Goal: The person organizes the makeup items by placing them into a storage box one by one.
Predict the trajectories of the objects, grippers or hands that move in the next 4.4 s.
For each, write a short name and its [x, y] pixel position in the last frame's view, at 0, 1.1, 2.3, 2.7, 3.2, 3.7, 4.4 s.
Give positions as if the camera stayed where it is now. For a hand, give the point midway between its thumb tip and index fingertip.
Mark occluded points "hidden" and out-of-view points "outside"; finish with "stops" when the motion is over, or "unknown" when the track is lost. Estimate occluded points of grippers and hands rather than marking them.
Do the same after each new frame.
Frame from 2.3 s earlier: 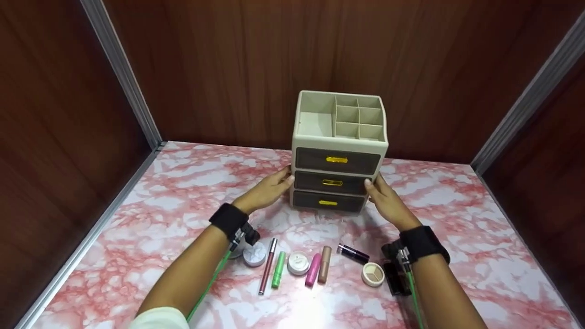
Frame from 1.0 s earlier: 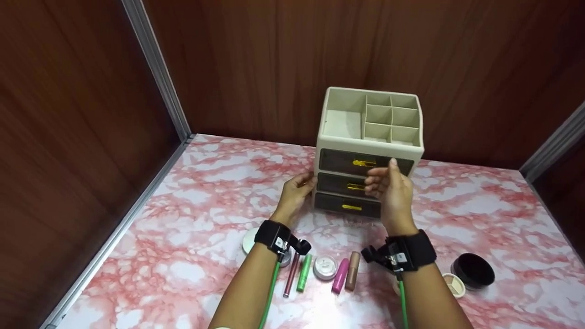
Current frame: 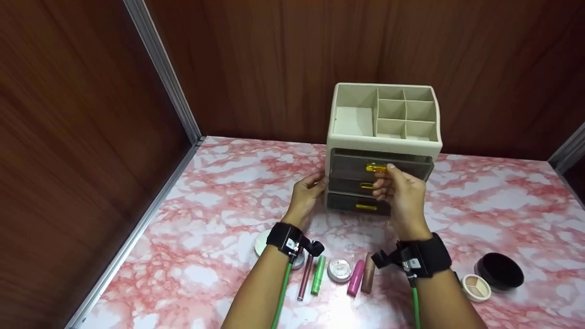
smoky clear drawer with gold handle: [379, 167] [379, 178] [381, 188] stops
right hand: [386, 166] [384, 190] [387, 213] [387, 214] [405, 230] [420, 264] [424, 284]

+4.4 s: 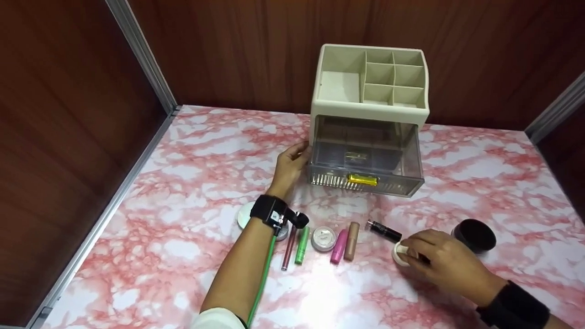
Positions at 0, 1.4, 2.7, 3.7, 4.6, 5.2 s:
round cream concealer palette: [404, 254] [392, 251] [346, 174] [331, 146] [329, 162] [329, 165]
right hand: [404, 250] [391, 253] [342, 176] [326, 143] [326, 157] [324, 159]

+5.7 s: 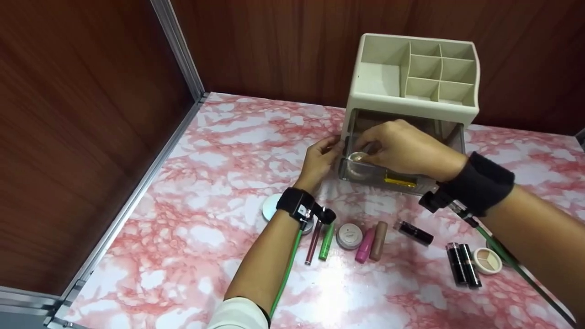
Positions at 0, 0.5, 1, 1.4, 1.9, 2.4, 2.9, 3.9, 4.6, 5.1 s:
right hand: [362, 154] [363, 153] [385, 153] [416, 169] [457, 184] [489, 193] [496, 216] [486, 252] [483, 262] [480, 256]

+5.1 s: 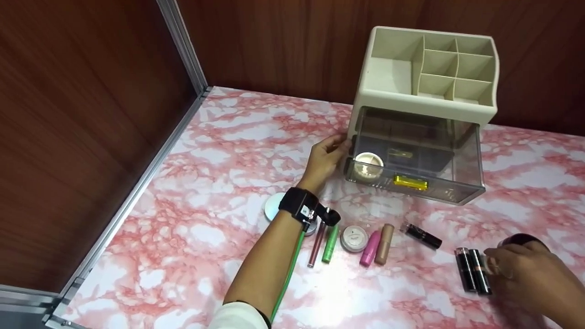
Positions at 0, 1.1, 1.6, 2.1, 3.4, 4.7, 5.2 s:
round cream concealer palette: [498, 264] [537, 241] [528, 205] [520, 169] [413, 155] [404, 167] [404, 168]
right hand: [491, 262] [529, 230] unknown

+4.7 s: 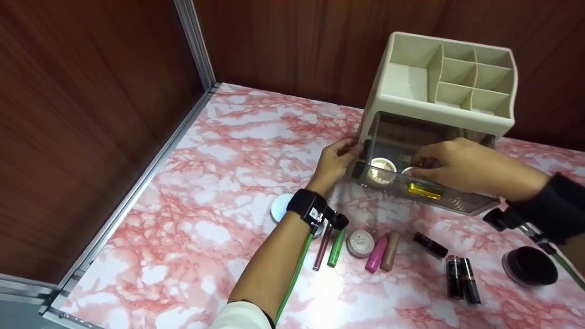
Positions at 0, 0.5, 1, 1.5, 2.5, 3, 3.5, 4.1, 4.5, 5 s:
small clear powder jar: [360, 243] [360, 243] [360, 243] [360, 243] [360, 243] [360, 243] [360, 242] [361, 243] [375, 241] [397, 232]
right hand: [412, 169] [414, 168] [440, 174] [447, 214] [380, 250] [369, 247] [360, 245] [363, 247] [374, 240] [392, 230]

